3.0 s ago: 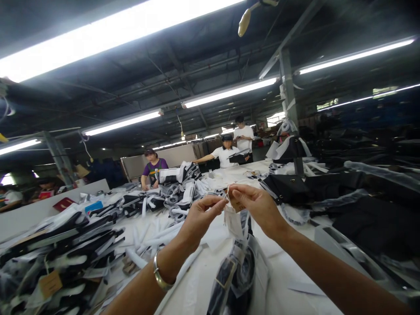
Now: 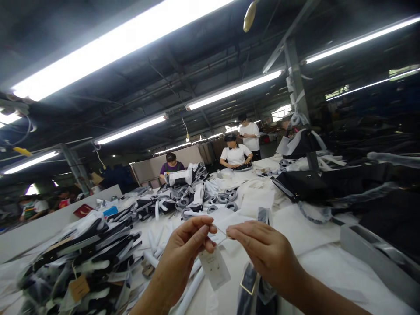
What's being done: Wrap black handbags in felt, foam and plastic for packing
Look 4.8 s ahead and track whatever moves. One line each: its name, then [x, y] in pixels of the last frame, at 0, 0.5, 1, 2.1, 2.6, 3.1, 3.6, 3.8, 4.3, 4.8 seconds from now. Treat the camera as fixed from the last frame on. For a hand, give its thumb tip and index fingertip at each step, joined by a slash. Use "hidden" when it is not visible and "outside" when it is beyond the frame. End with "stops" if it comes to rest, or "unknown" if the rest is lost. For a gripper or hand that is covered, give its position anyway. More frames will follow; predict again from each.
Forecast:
paper hang tags on a string: [215, 267] [221, 277] [223, 282] [239, 244] [235, 266] [253, 224] [266, 272] [303, 291] [266, 250] [270, 239]
left hand: [210, 226]/[213, 221] [224, 225]/[225, 222] [222, 225]/[224, 220] [221, 219]/[222, 213] [230, 218]/[228, 213] [238, 210]/[236, 204] [254, 224]/[256, 221] [282, 241]/[281, 235] [269, 223]/[266, 227] [256, 202]/[261, 207]
right hand: [243, 239]/[225, 233] [235, 278]/[219, 244] [246, 270]/[229, 232] [267, 240]/[256, 228] [273, 242]/[262, 231] [282, 248]/[270, 238] [297, 227]/[288, 219] [293, 217]/[283, 208] [288, 213]/[278, 208] [282, 222]/[271, 217]

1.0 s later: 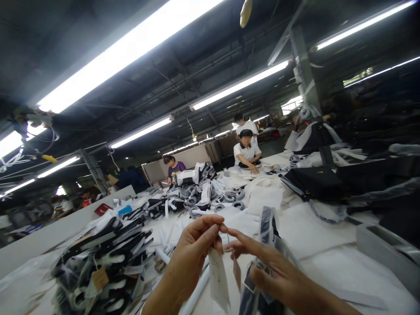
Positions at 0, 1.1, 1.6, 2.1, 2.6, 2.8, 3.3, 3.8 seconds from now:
paper hang tags on a string: [220, 278] [237, 243] [233, 264] [251, 224] [263, 271] [300, 291] [264, 249] [269, 239]
left hand: [220, 224]/[223, 220] [219, 218]/[221, 212] [227, 218]/[227, 213] [235, 210]/[235, 204] [252, 224]/[255, 220] [280, 241]/[281, 235] [267, 222]/[266, 227] [254, 202]/[260, 207]
right hand: [244, 268]/[229, 231] [266, 240]/[255, 228] [272, 241]/[261, 231] [282, 248]/[269, 238] [297, 227]/[287, 219] [293, 217]/[281, 208] [289, 213]/[278, 207] [283, 222]/[272, 216]

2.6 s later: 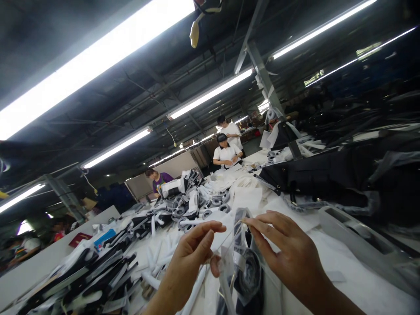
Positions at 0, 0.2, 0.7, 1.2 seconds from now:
paper hang tags on a string: [225, 278] [253, 290] [228, 255] [233, 244]
left hand: [216, 232]/[222, 227] [237, 245]/[242, 238] [229, 228]/[232, 231] [215, 210]/[224, 214]
right hand: [255, 227]/[246, 221] [251, 218]/[240, 212] [248, 214]/[240, 211] [247, 223]/[237, 220]

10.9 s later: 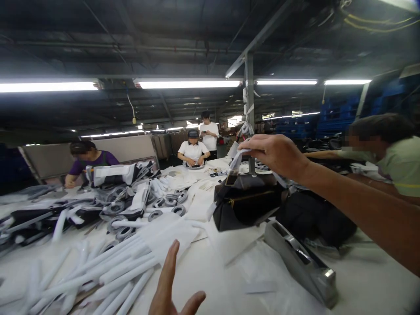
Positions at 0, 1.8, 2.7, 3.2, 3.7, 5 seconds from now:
black handbag with plastic-wrapped strap: [248, 201] [242, 188] stops
black handbag with plastic-wrapped strap: [316, 219] outside outside outside outside outside
left hand: [193, 284]/[170, 246] outside outside outside outside outside

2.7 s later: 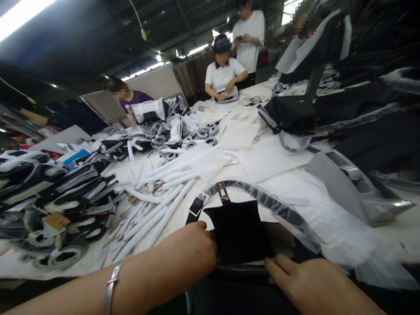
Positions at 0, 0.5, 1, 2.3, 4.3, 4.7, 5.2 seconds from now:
black handbag with plastic-wrapped strap: [244, 267] [239, 229] [232, 221] [235, 220] [240, 221] [235, 218] [234, 222]
thin white foam sheet: [207, 164] [207, 164] [207, 164] [207, 164] [215, 176] [234, 215] [232, 220]
left hand: [202, 252]/[204, 267] [212, 241]/[218, 222] [229, 248]/[235, 224] [236, 236]/[246, 231] [244, 236]/[247, 229] [244, 248]/[244, 232] [239, 247]/[244, 233]
right hand: [298, 282]/[266, 264] [277, 246]/[266, 223] [268, 243]/[244, 218] [235, 219]/[240, 224] [229, 190]/[213, 193] [249, 239]/[237, 222] [255, 242]/[239, 234]

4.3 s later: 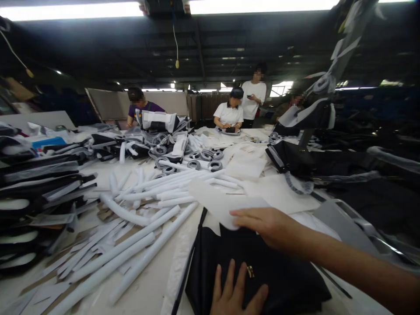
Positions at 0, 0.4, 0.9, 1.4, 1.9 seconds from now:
thin white foam sheet: [226, 204] [242, 261] [245, 268] [247, 264] [247, 271]
left hand: [259, 297]/[269, 288] outside/[261, 292] outside/[264, 293] unknown
right hand: [253, 226]/[231, 225] [273, 304]/[254, 273] [290, 313]/[265, 295] outside/[266, 296] [275, 292]/[255, 274]

